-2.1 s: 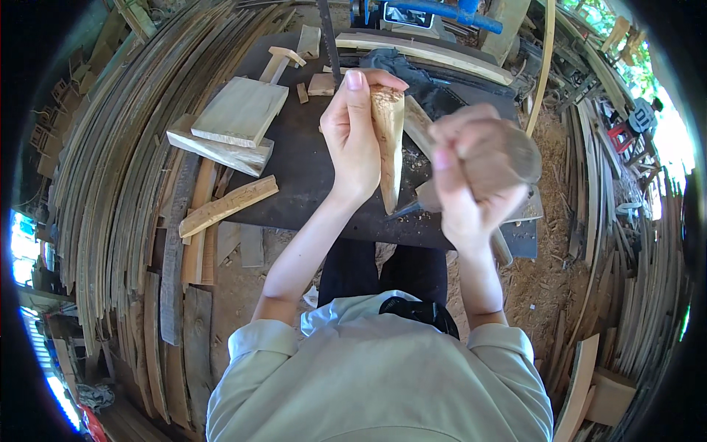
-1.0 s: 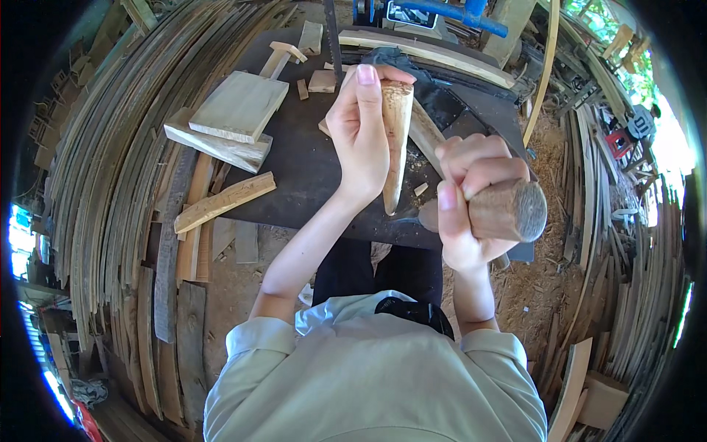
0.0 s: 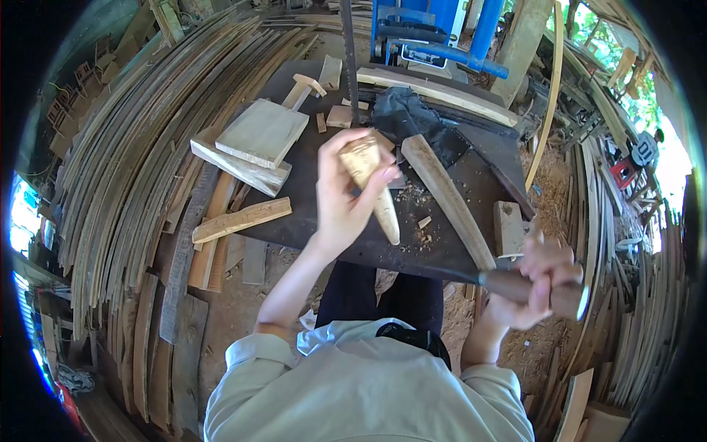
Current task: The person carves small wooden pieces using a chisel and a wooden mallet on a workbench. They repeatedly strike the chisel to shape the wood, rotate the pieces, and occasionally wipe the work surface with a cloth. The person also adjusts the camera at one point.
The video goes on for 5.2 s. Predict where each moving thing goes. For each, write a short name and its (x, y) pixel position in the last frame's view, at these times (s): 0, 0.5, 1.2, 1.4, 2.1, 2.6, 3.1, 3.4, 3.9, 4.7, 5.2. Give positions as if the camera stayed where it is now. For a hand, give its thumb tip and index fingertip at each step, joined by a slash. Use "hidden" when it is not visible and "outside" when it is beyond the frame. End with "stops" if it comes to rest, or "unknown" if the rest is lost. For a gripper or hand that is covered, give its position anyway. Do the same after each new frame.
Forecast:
pale tapered wooden piece: (378, 193) (311, 229) (302, 170) (312, 166) (317, 153) stops
wide chisel with wooden handle: (499, 283) (496, 307) (481, 308) (480, 309) (480, 311) (480, 310) (480, 314) (494, 304) (357, 178) (294, 210) (294, 213)
small curled sandpaper piece: hidden (384, 178) (384, 178) (384, 178) (384, 178) (368, 139) (367, 147) stops
grey wooden block with nails: (509, 229) (509, 229) (509, 229) (509, 229) (509, 229) (509, 229) (509, 229) (509, 229) (509, 229) (530, 159) (488, 102)
left hand: (376, 166)/(363, 133) (264, 220)/(265, 215) (289, 198)/(282, 193) (302, 199)/(295, 187) (370, 183)/(369, 172) (353, 156)/(345, 152) (428, 182)/(455, 175) (468, 313)/(493, 282) (373, 184)/(390, 182) (298, 213)/(315, 200) (298, 212)/(314, 202)
right hand: (539, 281)/(546, 281) (522, 332)/(527, 329) (492, 346)/(490, 342) (492, 346)/(490, 343) (490, 345)/(489, 342) (490, 345)/(489, 342) (487, 345)/(486, 342) (498, 327)/(498, 313) (526, 228)/(534, 225) (545, 146)/(549, 145) (499, 97)/(503, 100)

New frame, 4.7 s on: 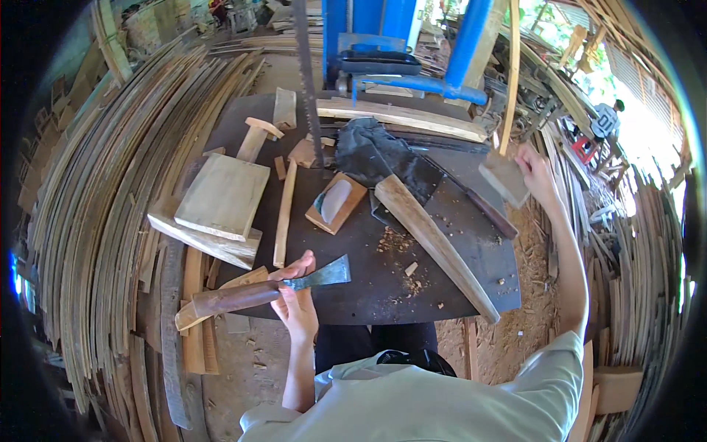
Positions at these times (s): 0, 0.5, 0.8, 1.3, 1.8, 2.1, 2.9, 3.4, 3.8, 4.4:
wide chisel with wooden handle: (274, 288) (274, 290) (272, 289) (271, 287) (276, 285) (270, 284) (251, 341) (251, 296) (263, 282) (270, 282)
grey wooden block with nails: (505, 177) (450, 116) (455, 120) stops
narrow chisel with dark handle: (470, 193) (470, 193) (470, 193) (472, 191) (460, 163) stops
long brown wooden club: (437, 245) (437, 245) (437, 245) (437, 245) (437, 245) (437, 245) (294, 233) (278, 236) (302, 237) (302, 237)
dark grey cloth: (384, 160) (384, 160) (384, 160) (384, 160) (384, 160) (384, 160) (384, 160) (384, 160) (381, 157) (430, 166)
left hand: (280, 293)/(293, 271) (280, 290)/(292, 272) (276, 289)/(289, 271) (276, 286)/(286, 269) (280, 281)/(292, 268) (273, 276)/(289, 270) (265, 332)/(270, 331) (279, 289)/(268, 298) (299, 285)/(276, 289) (308, 290)/(278, 291)
right hand: (518, 158)/(521, 156) (461, 108)/(465, 111) (472, 131)/(474, 131) (486, 208)/(491, 201) (477, 171)/(479, 159) (437, 238)/(445, 210) (277, 223)/(292, 186) (291, 192)/(303, 179) (381, 177)/(402, 162) (430, 132)/(430, 126)

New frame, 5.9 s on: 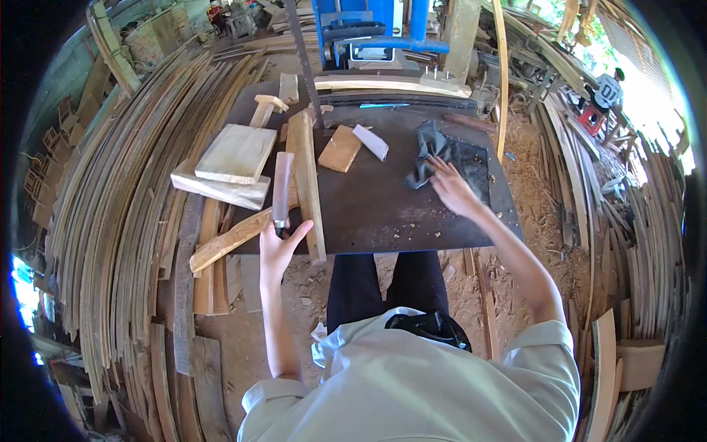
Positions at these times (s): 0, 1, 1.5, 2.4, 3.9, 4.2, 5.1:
wide chisel with wooden handle: (279, 219) (279, 222) (283, 220) (282, 219) (282, 222) (282, 222) (284, 181)
dark grey cloth: (447, 158) (395, 195) (412, 181) (536, 168) (392, 223) (443, 219) (479, 211)
left hand: (308, 226)/(285, 234) (312, 224)/(288, 227) (313, 226)/(290, 233) (310, 222)/(289, 230) (308, 224)/(287, 235) (308, 223)/(287, 235) (295, 171)/(283, 172)
right hand: (432, 176)/(427, 159) (388, 176)/(383, 178) (400, 198)/(397, 184) (542, 178)/(542, 174) (362, 249)/(356, 223) (418, 232)/(411, 207) (459, 218)/(457, 195)

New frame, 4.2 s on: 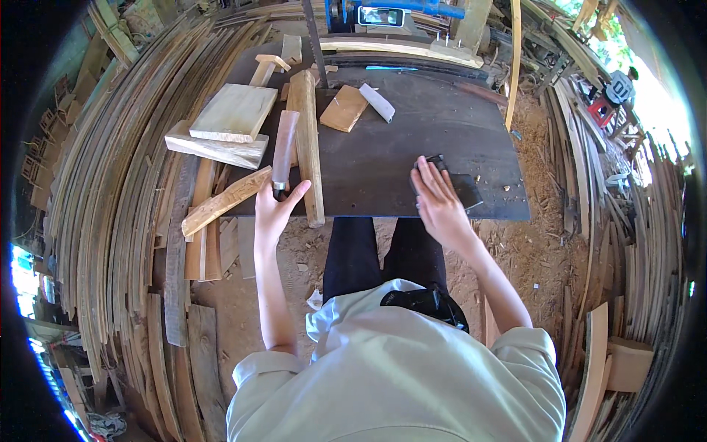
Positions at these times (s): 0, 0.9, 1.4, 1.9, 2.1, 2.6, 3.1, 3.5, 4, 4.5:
wide chisel with wooden handle: (279, 181) (284, 139) (278, 118) (283, 126) stops
dark grey cloth: (451, 186) (486, 181) (485, 182) (490, 182) (486, 179) (502, 187) (449, 176) (399, 168) (539, 177) (417, 173)
left hand: (307, 183)/(285, 195) (296, 129)/(283, 130) (305, 108)/(298, 115) (410, 300)/(527, 317) (297, 424)/(575, 365) outside/(560, 392) (260, 428)/(563, 379) outside/(554, 354) (232, 388)/(558, 364) (244, 409)/(537, 358)
right hand: (422, 199)/(417, 172) (466, 188)/(465, 163) (467, 190)/(466, 164) (468, 193)/(468, 165) (466, 191)/(466, 164) (491, 199)/(488, 170) (517, 176)/(520, 144) (373, 188)/(363, 160) (546, 173)/(546, 157) (391, 197)/(382, 166)

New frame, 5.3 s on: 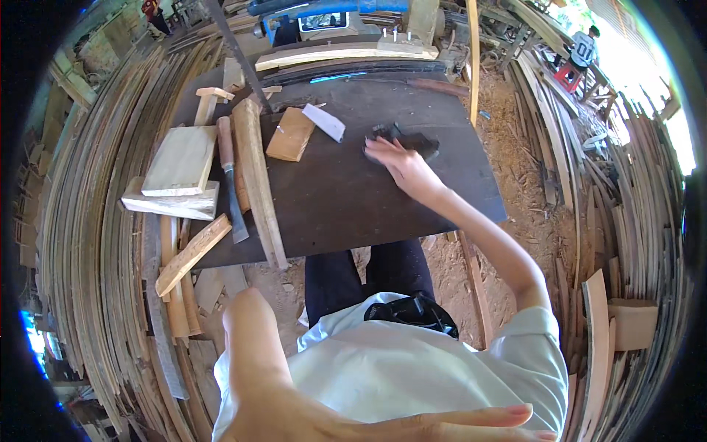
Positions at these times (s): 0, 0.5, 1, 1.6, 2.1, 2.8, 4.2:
dark grey cloth: (403, 143) (479, 118) (472, 116) (396, 92) (512, 169) (495, 115) (302, 87)
left hand: outside outside outside outside outside outside/(511, 370) (379, 353)/(429, 303)
right hand: (389, 158)/(373, 148) (458, 117)/(448, 101) (478, 106)/(468, 93) (387, 100)/(373, 94) (524, 154)/(519, 147) (506, 109)/(490, 89) (439, 170)/(422, 152)

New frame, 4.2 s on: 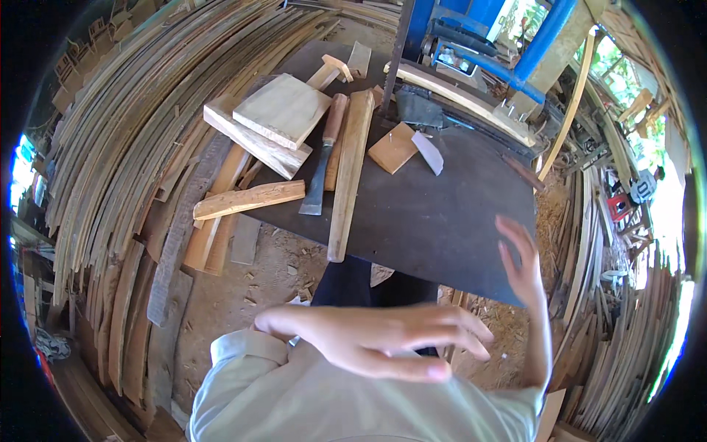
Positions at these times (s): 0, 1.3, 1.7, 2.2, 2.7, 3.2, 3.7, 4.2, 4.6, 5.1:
narrow chisel with dark handle: (507, 159) (507, 159) (507, 159) (507, 159) (507, 159) hidden hidden hidden hidden (538, 180)
long brown wooden club: (349, 171) (344, 185) (327, 218) (450, 270) (496, 166) (481, 156) (487, 162) (493, 165) stops
short curved orange wooden piece: (250, 199) (250, 199) (250, 199) (250, 199) (250, 199) (250, 199) (250, 199) (248, 198) (258, 218) (266, 223)
left hand: (439, 368)/(481, 342) (334, 260)/(317, 264) (294, 312)/(287, 318) (389, 310)/(384, 287) (372, 217)/(370, 203) (379, 221)/(377, 207) (337, 216)/(334, 203) (250, 215)/(240, 188) (259, 233)/(248, 212) (263, 250)/(246, 226)
right hand: (502, 243)/(498, 222) (470, 290)/(462, 282) (421, 266)/(407, 244) (486, 254)/(486, 242) (508, 210)/(526, 185) (497, 186)/(503, 159) (516, 173)/(518, 158) (529, 172)/(530, 166) (530, 178)/(530, 169) (571, 208)/(578, 196)

